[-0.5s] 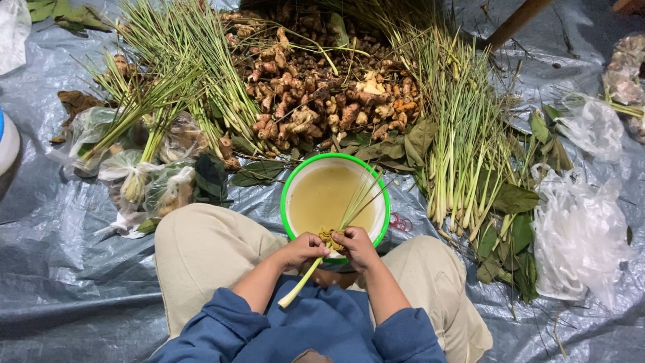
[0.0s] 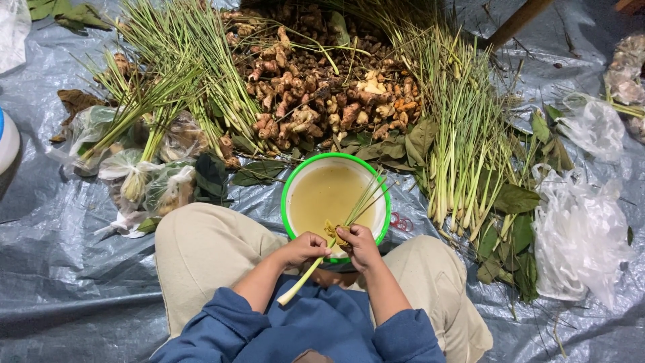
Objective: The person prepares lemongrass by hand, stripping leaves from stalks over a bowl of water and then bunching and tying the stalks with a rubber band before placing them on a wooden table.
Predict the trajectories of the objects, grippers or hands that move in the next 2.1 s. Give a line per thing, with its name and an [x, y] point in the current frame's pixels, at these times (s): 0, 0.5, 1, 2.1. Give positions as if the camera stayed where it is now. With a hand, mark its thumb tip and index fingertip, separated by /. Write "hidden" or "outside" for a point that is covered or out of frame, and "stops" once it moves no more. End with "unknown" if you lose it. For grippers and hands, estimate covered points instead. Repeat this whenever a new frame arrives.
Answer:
small yellow-brown scrubbing rag: [336, 234] [343, 231] [355, 224] [362, 222]
right hand: [336, 229]/[342, 233] [343, 224]/[349, 229] [357, 216]/[359, 222] [364, 211]/[365, 217]

